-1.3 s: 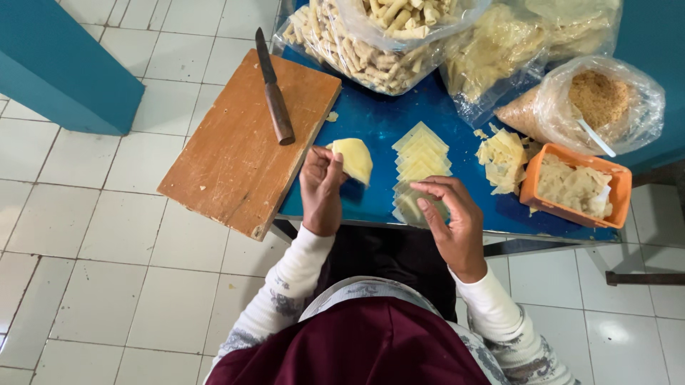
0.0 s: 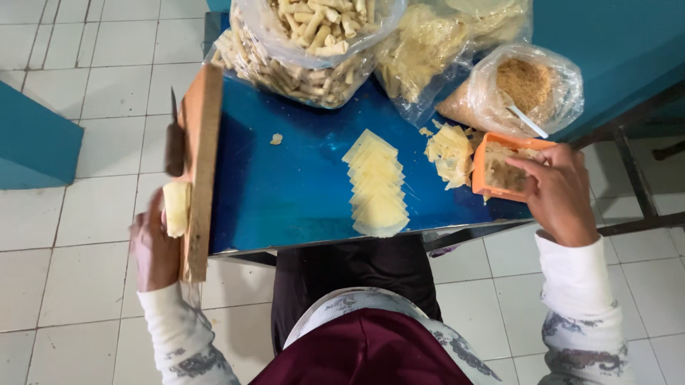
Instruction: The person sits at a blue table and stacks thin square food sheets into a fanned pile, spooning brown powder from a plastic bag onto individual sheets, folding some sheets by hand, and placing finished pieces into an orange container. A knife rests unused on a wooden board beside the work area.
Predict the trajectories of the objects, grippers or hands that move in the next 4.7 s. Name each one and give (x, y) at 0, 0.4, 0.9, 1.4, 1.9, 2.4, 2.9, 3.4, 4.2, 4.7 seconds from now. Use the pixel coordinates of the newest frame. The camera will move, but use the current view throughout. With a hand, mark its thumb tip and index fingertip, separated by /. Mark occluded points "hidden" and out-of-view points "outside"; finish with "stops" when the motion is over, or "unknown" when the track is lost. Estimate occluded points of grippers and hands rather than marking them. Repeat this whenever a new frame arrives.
wooden cutting board: (200, 171) (174, 185) (177, 180) (176, 181) (181, 181) (185, 184) (201, 173) (201, 173) (225, 173) (222, 175)
small stack of thin yellow sheets: (177, 207) (252, 195) (254, 191) (253, 188) (264, 189) (266, 186) (276, 190) (260, 191) (250, 180) (253, 180)
knife with wooden handle: (174, 135) (107, 216) outside stops
left hand: (177, 204)/(168, 188) (245, 195)/(219, 169) (259, 188)/(207, 149) (269, 195)/(190, 142) (280, 200)/(238, 153) (289, 204)/(252, 167) (296, 210)/(251, 157) (240, 187)/(191, 135) (189, 185)/(139, 149) (188, 186)/(152, 161)
right hand: (533, 176)/(512, 167) (491, 149)/(475, 135) (260, 190)/(251, 159) (236, 190)/(250, 168) (245, 165)/(237, 144) (165, 127)/(165, 75) (231, 120)/(237, 88) (271, 189)/(274, 175) (247, 173)/(247, 147) (414, 172)/(408, 150)

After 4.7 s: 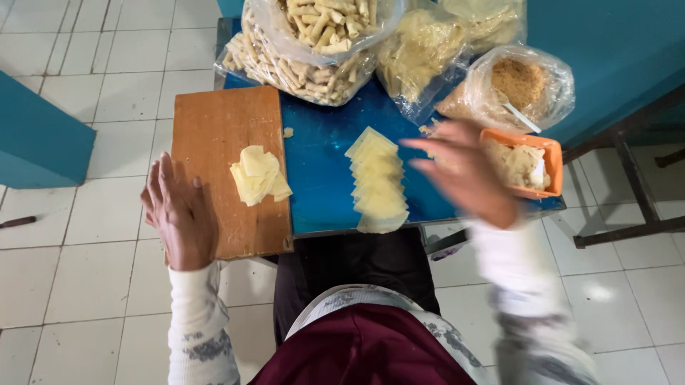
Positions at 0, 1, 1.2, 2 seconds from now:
left hand: (197, 181)/(164, 155) (350, 243)/(360, 220) (353, 243)/(362, 218) (382, 240)/(375, 207)
right hand: (414, 170)/(408, 148) (530, 166)/(513, 162) (531, 167)/(514, 168) (416, 204)/(383, 192)

